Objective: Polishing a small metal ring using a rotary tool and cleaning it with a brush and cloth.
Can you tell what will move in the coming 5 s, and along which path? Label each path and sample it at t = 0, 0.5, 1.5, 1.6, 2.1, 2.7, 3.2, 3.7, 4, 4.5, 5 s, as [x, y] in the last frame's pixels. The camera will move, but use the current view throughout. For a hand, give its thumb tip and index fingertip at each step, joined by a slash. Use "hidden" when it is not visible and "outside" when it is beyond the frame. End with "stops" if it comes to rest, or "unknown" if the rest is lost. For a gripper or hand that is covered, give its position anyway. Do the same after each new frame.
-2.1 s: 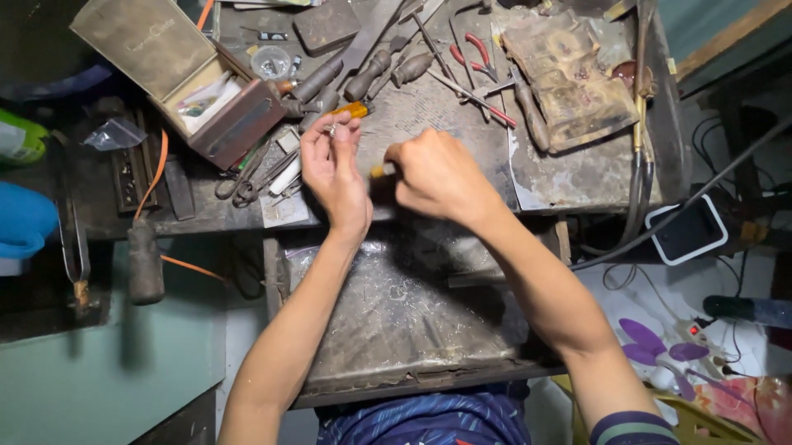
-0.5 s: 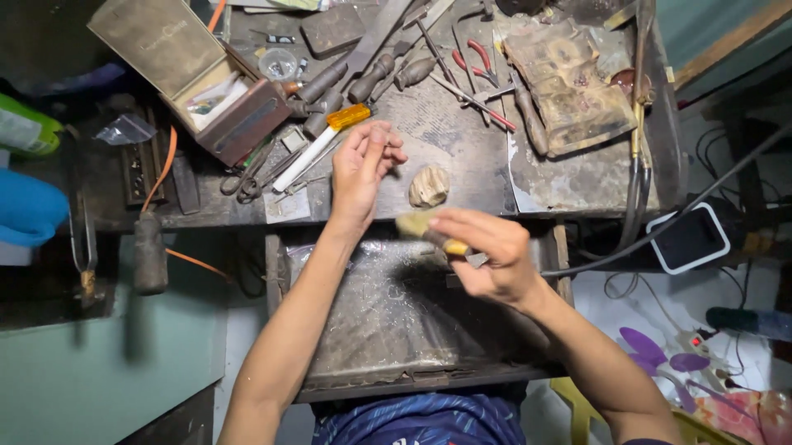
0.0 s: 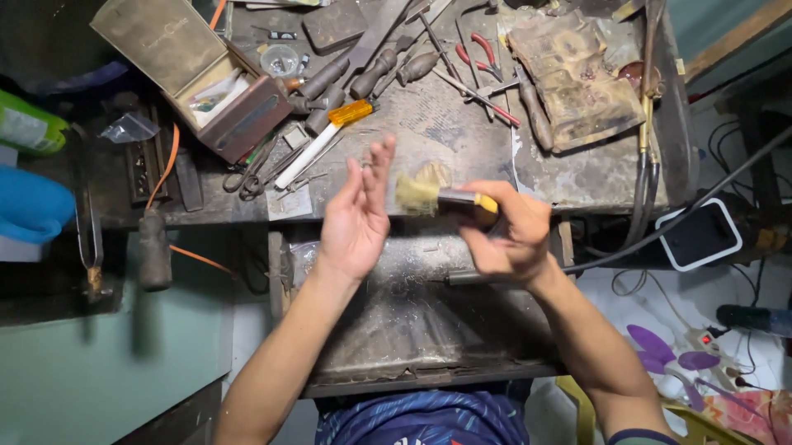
small silver ring: hidden hidden hidden [421, 197] [409, 195] [397, 173] [397, 171] [397, 168] [399, 172] [400, 177] [401, 182]
yellow-handled brush: [445, 199] [453, 194] [460, 190] [464, 184] [508, 135] [489, 133] stops
silver rotary tool handpiece: [470, 278] [470, 278] [470, 278] [470, 278] [470, 278] [470, 278] [473, 273] [480, 233] [480, 232] [486, 226] [485, 198]
left hand: [349, 159]/[377, 143] [428, 214]/[421, 190] [420, 205]/[409, 176] [427, 208]/[412, 172] [422, 205]/[410, 178] [401, 188]/[399, 136] [416, 192]/[414, 178] [416, 197]/[415, 186] [410, 182]/[400, 176] [417, 193]/[400, 189] [425, 200]/[409, 178]
right hand: [457, 214]/[457, 192] [452, 195]/[459, 178] [460, 185]/[468, 167] [462, 180]/[472, 159] [505, 126]/[534, 92] [502, 166]/[516, 133] [479, 303]/[484, 272] [490, 255]/[488, 233] [490, 251]/[486, 229] [492, 244]/[490, 224] [489, 218]/[487, 196]

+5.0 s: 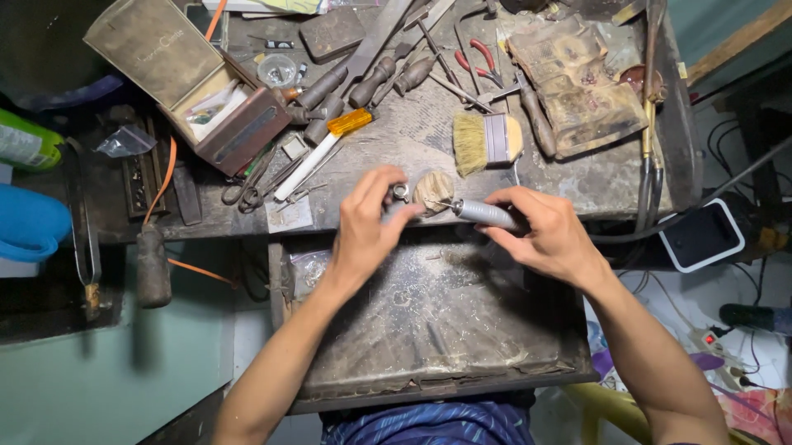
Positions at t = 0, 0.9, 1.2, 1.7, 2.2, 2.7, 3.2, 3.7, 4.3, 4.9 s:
silver rotary tool handpiece: [486, 214] [463, 230] [450, 233] [454, 232] [452, 235] [453, 230] [453, 225] [446, 189] [442, 207] [440, 213]
left hand: [424, 209]/[407, 187] [425, 219]/[423, 225] [428, 223]/[427, 226] [422, 222]/[419, 226] [449, 241]/[439, 220] [424, 212]/[426, 213] [436, 235]/[435, 206] [393, 172]/[399, 167] [399, 189]/[400, 193] [404, 199]/[406, 201]
right hand: [489, 225]/[486, 204] [468, 223]/[467, 202] [438, 214]/[436, 199] [462, 247]/[464, 213] [462, 251]/[462, 228] [494, 241]/[499, 235] [513, 239]/[511, 237] [497, 206]/[500, 201] [478, 191]/[478, 188] [385, 112]/[323, 79]

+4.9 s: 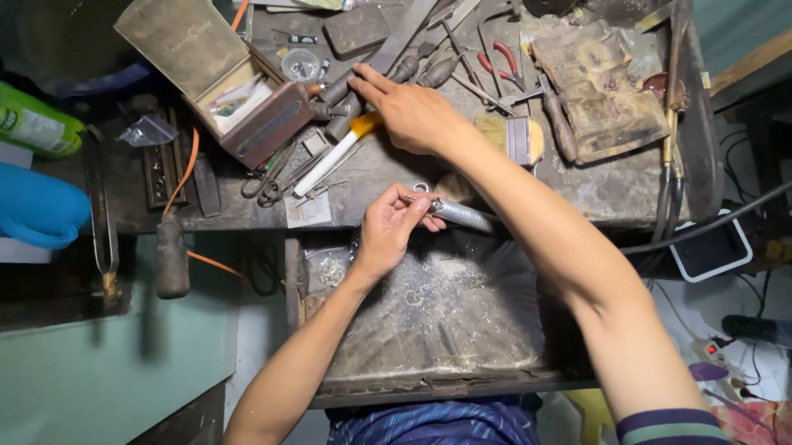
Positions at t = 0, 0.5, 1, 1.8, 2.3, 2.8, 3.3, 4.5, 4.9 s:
silver rotary tool handpiece: [468, 216] [468, 219] [470, 218] [469, 218] [471, 219] [470, 218] [467, 215] [472, 239] [473, 239]
orange lighter: [365, 124] [388, 140] [396, 146] stops
large flat file: [390, 52] [406, 62] [397, 69] [397, 69] [397, 69] [397, 69] [397, 69] [366, 117] [379, 121]
file with turned wooden handle: [406, 68] [416, 77] [402, 103] [408, 99] [403, 86] [403, 86] [403, 86] [392, 100] hidden
tool with bulbous wooden handle: [437, 73] [437, 73] [437, 73] [437, 73] [437, 73] [459, 81] [468, 93] hidden hidden
left hand: [428, 201]/[429, 203] [427, 203]/[429, 203] [429, 203]/[429, 203] [428, 204]/[430, 204] [429, 203]/[430, 205] [428, 204]/[430, 204] [421, 194]/[422, 202] [430, 228]/[426, 232] [430, 229]/[429, 229]
right hand: [409, 113]/[349, 78] [421, 118]/[385, 98] [441, 106]/[395, 83] [465, 114]/[443, 117] [466, 112]/[414, 94] [472, 120]/[441, 103] [484, 108]/[472, 99] [424, 89]/[380, 60] [428, 93]/[397, 67]

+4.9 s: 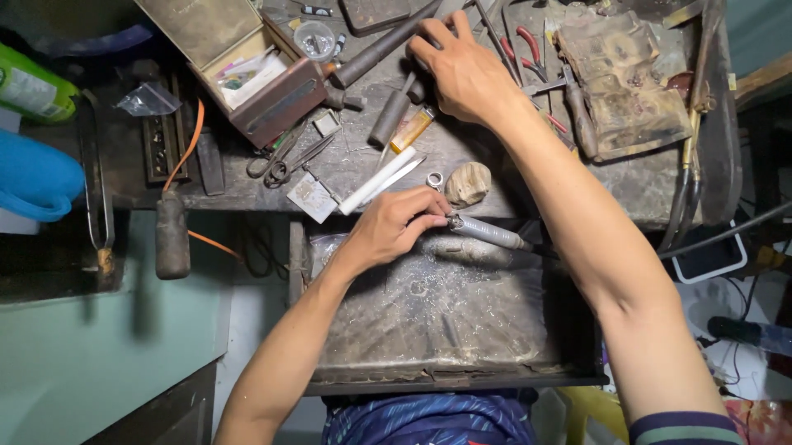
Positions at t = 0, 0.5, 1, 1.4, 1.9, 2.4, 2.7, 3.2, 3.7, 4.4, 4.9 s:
silver rotary tool handpiece: [488, 231] [488, 231] [477, 228] [477, 228] [486, 227] [471, 205] stops
large flat file: [397, 101] [399, 103] [417, 73] stops
tapered steel ring mandrel: [372, 57] [373, 57] [355, 69] [367, 83] [382, 86] stops
small clear plastic bag: hidden hidden hidden hidden hidden hidden hidden hidden [358, 306] [385, 344] [385, 344]
clear zip bag: hidden hidden hidden hidden hidden [396, 247] [396, 247] [396, 247] [396, 247] [396, 247] [396, 297]
left hand: [445, 219]/[442, 218] [447, 219]/[443, 215] [445, 218]/[437, 218] [444, 218]/[437, 217] [445, 212]/[439, 212] [426, 181]/[426, 186] stops
right hand: [448, 75]/[419, 46] [446, 67]/[424, 52] [392, 45]/[373, 34] [405, 60]/[388, 58] [438, 70]/[393, 39] [508, 215]/[497, 201] [481, 269]/[475, 260] [449, 252]/[453, 249] [361, 278]/[367, 281] [436, 276]/[441, 265] [412, 289]/[414, 288]

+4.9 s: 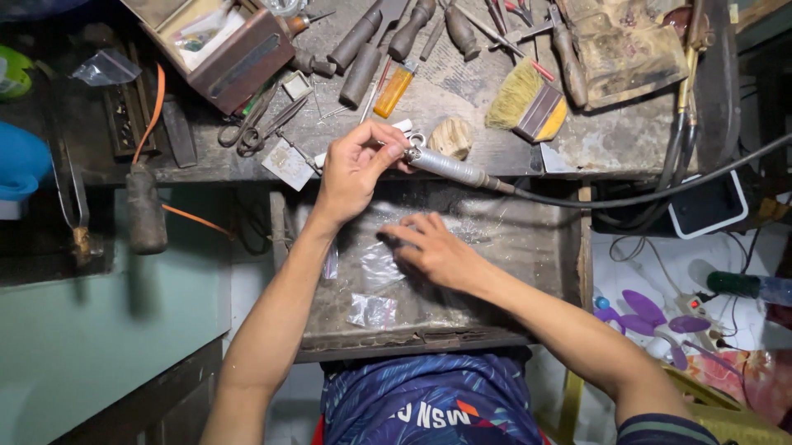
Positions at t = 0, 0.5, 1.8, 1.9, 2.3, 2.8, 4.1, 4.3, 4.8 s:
silver rotary tool handpiece: [449, 168] [450, 171] [478, 191] [482, 196] [472, 207] [456, 215] [449, 202] [454, 203] [455, 207]
left hand: [400, 143]/[400, 149] [406, 148]/[402, 155] [426, 189]/[420, 188] [417, 191]/[417, 190] [335, 261]/[342, 249] [371, 215]/[369, 207] [406, 197]/[400, 198] [406, 198]/[400, 200] [409, 205]/[407, 206]
right hand: [398, 255]/[400, 254] [427, 220]/[432, 215] [457, 234]/[456, 209] [465, 251]/[468, 211] [461, 228]/[480, 198] [450, 223]/[458, 208] [466, 214]/[465, 211] [527, 63]/[531, 57] [513, 54]/[523, 69]

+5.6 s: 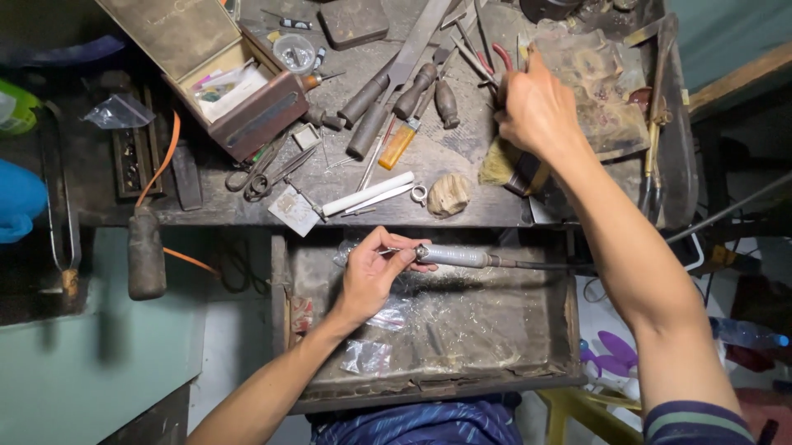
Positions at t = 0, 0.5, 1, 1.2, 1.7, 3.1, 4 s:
silver rotary tool handpiece: [453, 255] [455, 256] [466, 255] [479, 250] [481, 241] [467, 247] [484, 254]
metal chuck key: hidden hidden [508, 111] [527, 138] [472, 232] [446, 238] hidden
left hand: [411, 254]/[407, 255] [412, 251]/[404, 253] [423, 250]/[417, 250] [433, 244]/[427, 246] [448, 239]/[445, 218] [441, 235]/[442, 232] [387, 196]/[375, 170]
right hand: [510, 117]/[519, 100] [496, 131]/[515, 107] [515, 118]/[526, 118] [536, 147]/[555, 96] [482, 237]/[492, 202] [447, 250]/[446, 233] [476, 251]/[469, 238]

